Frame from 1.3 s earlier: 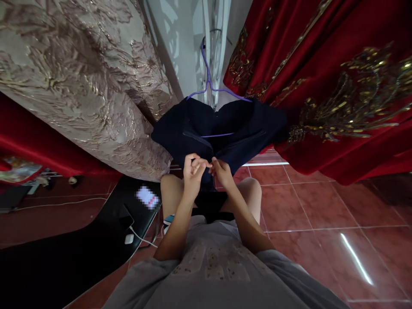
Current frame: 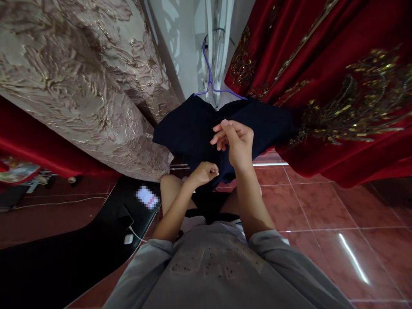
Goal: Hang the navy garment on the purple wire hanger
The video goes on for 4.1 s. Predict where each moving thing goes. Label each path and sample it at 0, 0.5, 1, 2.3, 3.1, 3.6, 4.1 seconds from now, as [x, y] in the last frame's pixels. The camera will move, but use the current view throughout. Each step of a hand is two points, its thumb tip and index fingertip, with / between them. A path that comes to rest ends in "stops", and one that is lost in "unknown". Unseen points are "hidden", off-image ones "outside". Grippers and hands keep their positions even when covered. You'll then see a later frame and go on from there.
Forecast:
navy garment: [216, 137] [220, 136] [226, 145] [201, 159] [212, 154] [238, 148] [229, 140]
left hand: [220, 170]/[220, 170] [198, 118]/[200, 118] [175, 150]/[175, 150] [154, 149]/[152, 155] [163, 122]/[172, 111] [178, 108]/[183, 107] [178, 116]/[178, 107]
right hand: [222, 117]/[212, 132] [214, 134]/[211, 146] [213, 153]/[211, 162] [230, 137]/[240, 146] [252, 135]/[258, 118] unknown

